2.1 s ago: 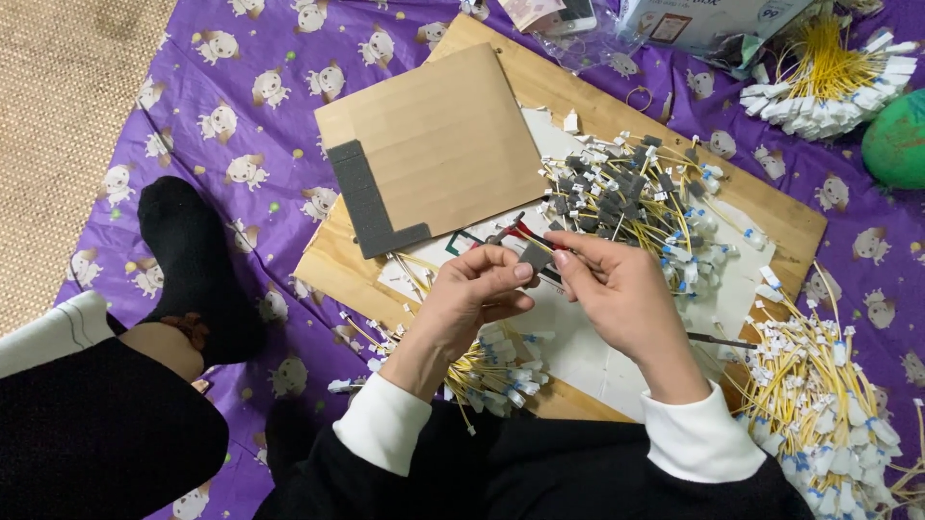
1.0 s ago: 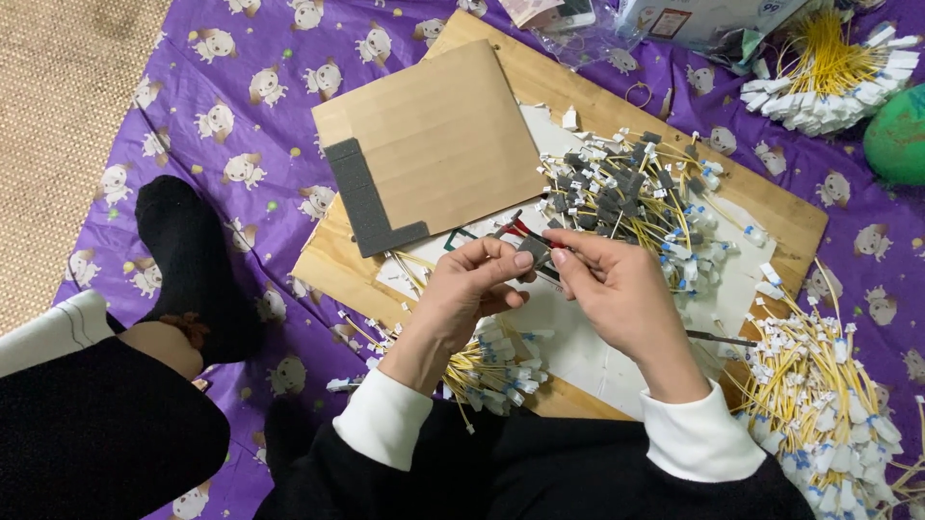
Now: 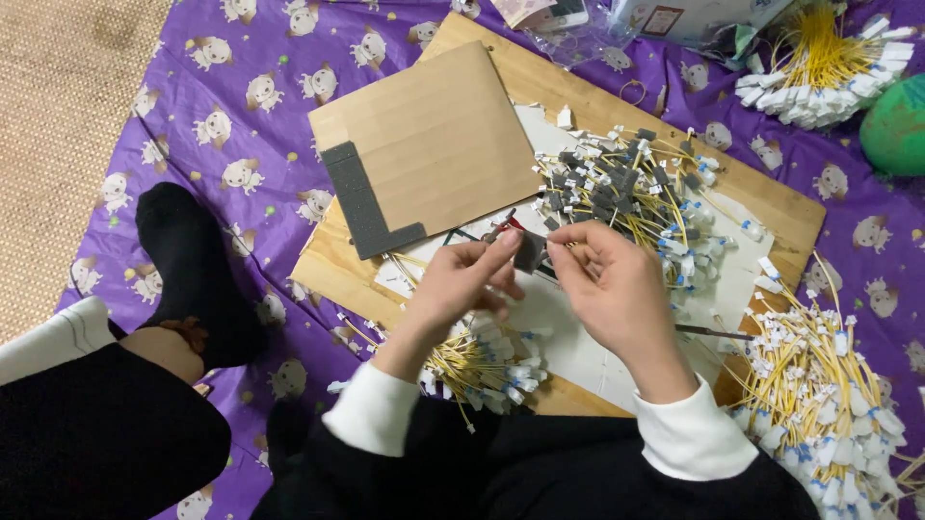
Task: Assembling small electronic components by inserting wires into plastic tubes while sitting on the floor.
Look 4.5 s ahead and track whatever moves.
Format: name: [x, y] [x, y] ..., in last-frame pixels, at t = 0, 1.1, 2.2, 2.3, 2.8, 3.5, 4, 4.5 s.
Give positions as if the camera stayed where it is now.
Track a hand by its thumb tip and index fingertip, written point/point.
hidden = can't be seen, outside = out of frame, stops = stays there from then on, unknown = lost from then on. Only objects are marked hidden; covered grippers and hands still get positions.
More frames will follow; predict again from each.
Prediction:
gray foam pad: [529, 251] [530, 261] [534, 263] [530, 257] [538, 269] [542, 279] hidden hidden
yellow wire with white connectors: [568, 247] [551, 266] [554, 267] [565, 272] [560, 272] [562, 282] [559, 296] hidden
left hand: [519, 232]/[518, 277] [533, 281]/[532, 229] [520, 279]/[534, 236] [515, 276]/[526, 237] [532, 293]/[542, 244] [547, 309]/[557, 269] [555, 301]/[561, 286] [492, 274]/[474, 286]
right hand: [558, 254]/[549, 241] [558, 262]/[553, 269] [558, 272]/[556, 285] [549, 275]/[552, 262] [565, 267]/[560, 274] [569, 274]/[563, 278] [566, 279]/[560, 284] [669, 189]/[696, 153]

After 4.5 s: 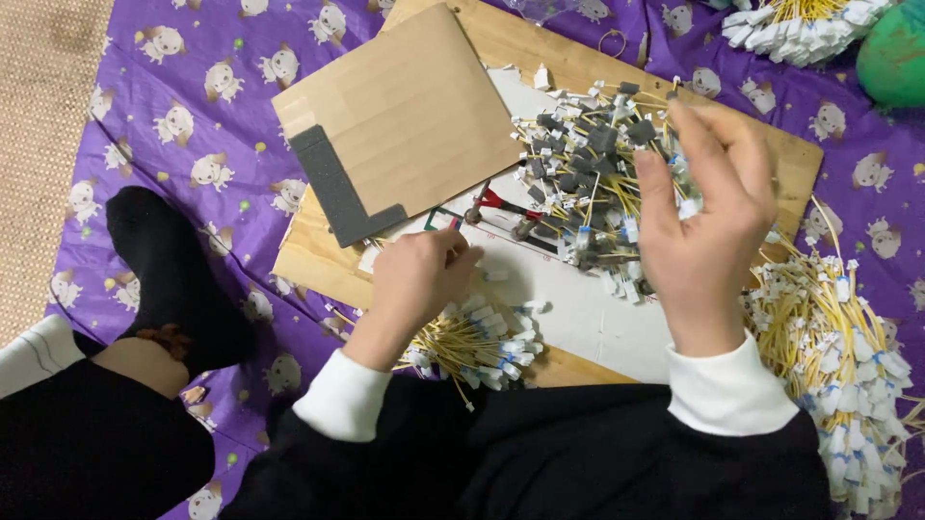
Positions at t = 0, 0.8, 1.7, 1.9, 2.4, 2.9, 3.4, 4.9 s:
gray foam pad: [387, 217] [387, 217] [387, 217] [379, 220] [371, 216] [484, 226] [494, 219] [493, 232]
yellow wire with white connectors: hidden [503, 228] [532, 213] [530, 212] [531, 215] [531, 217] [532, 217] [524, 236]
left hand: [476, 252]/[459, 266] [489, 191]/[477, 203] [383, 234]/[375, 217] [386, 241]/[374, 229] [390, 242]/[385, 232] [490, 237]/[483, 234] [501, 226]/[494, 229] [466, 183]/[510, 220]
right hand: [645, 145]/[672, 104] [518, 235]/[503, 221] [531, 226]/[521, 202] [531, 229]/[520, 205] [531, 232]/[526, 203] [524, 227]/[516, 205] [525, 227]/[514, 204] [528, 234]/[518, 241]

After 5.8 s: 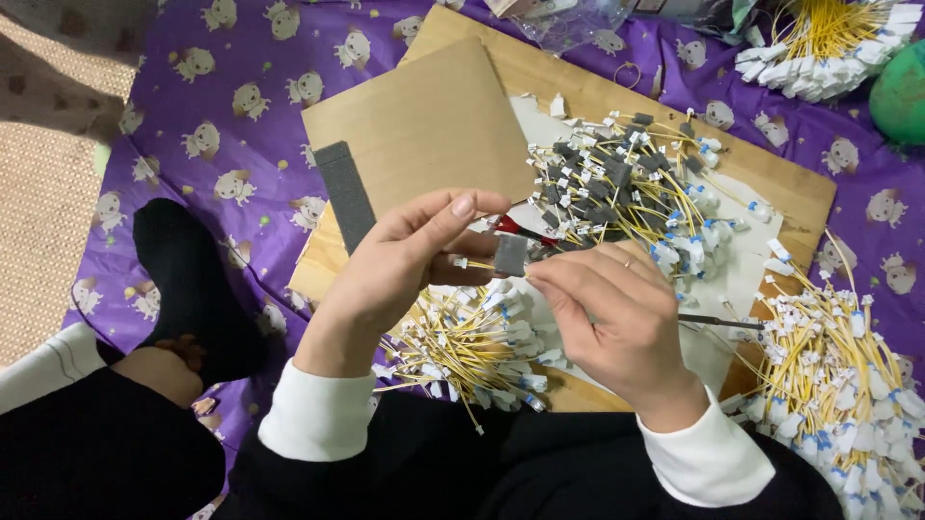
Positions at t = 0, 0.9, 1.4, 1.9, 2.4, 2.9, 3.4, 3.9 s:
gray foam pad: [510, 254] [515, 260] [512, 270] [531, 283] hidden hidden hidden hidden
yellow wire with white connectors: [530, 266] [553, 267] [536, 272] [552, 269] [543, 296] [539, 269] [535, 246] [532, 226]
left hand: [469, 199]/[503, 203] [499, 259]/[520, 217] [497, 255]/[518, 218] [527, 311]/[545, 244] [532, 305]/[544, 285] [515, 283]/[522, 218] [461, 389]/[445, 394] [503, 202]/[494, 218]
right hand: [537, 268]/[525, 273] [543, 276]/[540, 258] [544, 268]/[541, 276] [560, 279]/[562, 298] [549, 286]/[544, 293] [581, 238]/[572, 265] [537, 276]/[520, 264] [547, 237]/[525, 217]

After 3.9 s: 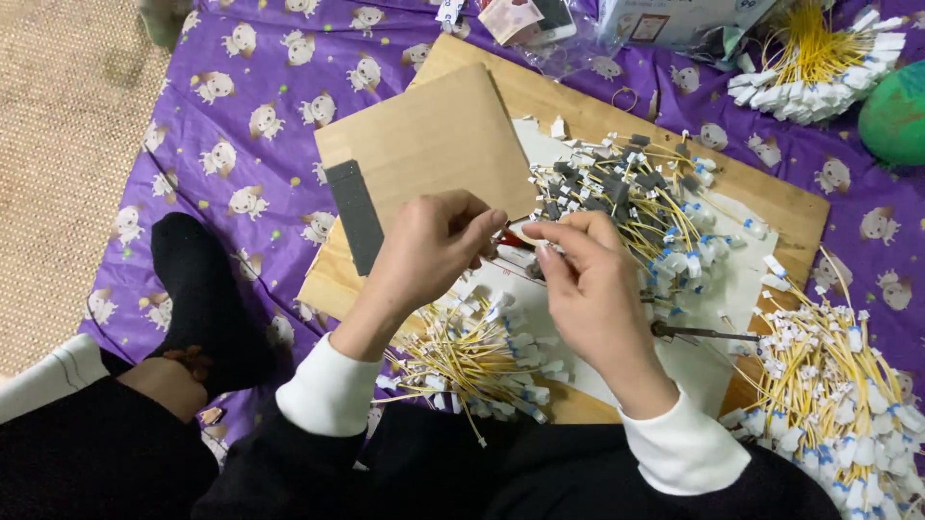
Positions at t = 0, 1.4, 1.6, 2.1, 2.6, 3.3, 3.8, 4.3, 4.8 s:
gray foam pad: [343, 170] [349, 191] [351, 192] [353, 195] [353, 200] [392, 187] [516, 255] stops
left hand: [505, 218]/[497, 233] [359, 206]/[340, 190] [356, 207]/[341, 196] [355, 207]/[341, 204] [353, 215]/[341, 214] [406, 209]/[387, 198] [523, 267]/[520, 260] [526, 264]/[521, 261] [528, 251]/[522, 260]
right hand: [547, 251]/[526, 232] [546, 261]/[538, 244] stops

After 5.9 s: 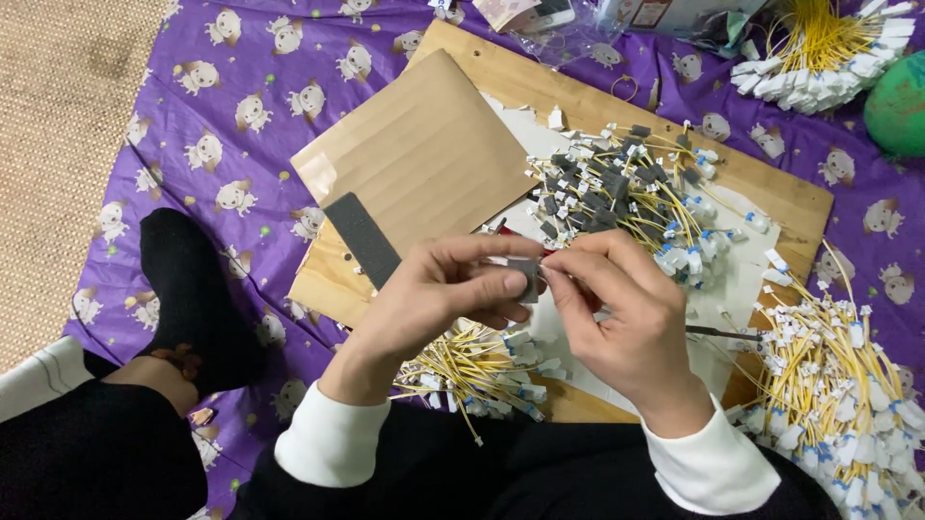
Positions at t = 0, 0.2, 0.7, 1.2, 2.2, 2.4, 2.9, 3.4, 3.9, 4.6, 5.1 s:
yellow wire with white connectors: [546, 270] [545, 272] [538, 279] [558, 299] hidden hidden hidden hidden hidden hidden hidden
gray foam pad: [522, 277] [523, 268] [515, 268] [535, 300] hidden hidden hidden hidden hidden hidden hidden
yellow wire with white connectors: hidden hidden hidden hidden hidden hidden [512, 255] [541, 249] stops
gray foam pad: [343, 207] [343, 207] [343, 207] [343, 207] [343, 207] [343, 207] [343, 207] [344, 208] [346, 208] [338, 213] [325, 223]
left hand: [522, 286]/[537, 248] [525, 292]/[529, 238] [471, 221]/[522, 221] [545, 326]/[550, 272] [475, 296]/[479, 284] [423, 343]/[422, 343] [495, 233]/[497, 248] [379, 219]/[374, 200] [348, 226]/[333, 208] [347, 228]/[342, 206] [347, 284]/[320, 261]
right hand: [555, 260]/[548, 264] [549, 261]/[544, 265] [545, 278]/[541, 279] [559, 298]/[555, 319] [613, 216]/[603, 234] [620, 208]/[628, 180] [526, 279]/[512, 253] [540, 262]/[538, 238] stops

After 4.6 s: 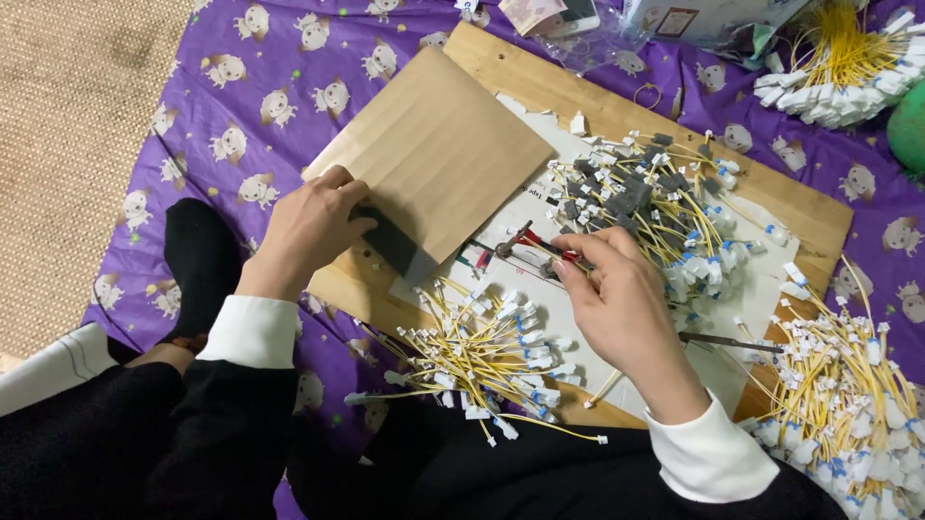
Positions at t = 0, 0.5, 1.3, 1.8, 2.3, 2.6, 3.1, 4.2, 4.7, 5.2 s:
yellow wire with white connectors: [562, 254] [561, 253] [555, 255] [567, 256] [565, 257] [563, 256] [580, 271] [568, 259] [570, 272] [565, 276]
gray foam pad: [363, 211] [354, 220] [566, 296] [544, 259] [541, 263] [544, 267] [545, 261] [556, 245] [560, 270] [558, 269]
left hand: [368, 226]/[363, 204] [369, 281]/[342, 258] [570, 298]/[554, 266] [532, 266]/[526, 271] [531, 275]/[526, 277] [533, 277]/[528, 279] [534, 267]/[529, 272] [486, 216]/[546, 253] [552, 293]/[557, 250] [526, 274]/[537, 237]
right hand: [563, 266]/[559, 246] [565, 267]/[558, 246] [565, 269]/[553, 247] [569, 268]/[556, 255] [568, 268]/[556, 254] [569, 267]/[557, 253] [565, 278]/[554, 256] [572, 261]/[558, 265] [573, 264]/[562, 268] [577, 275]/[568, 278]

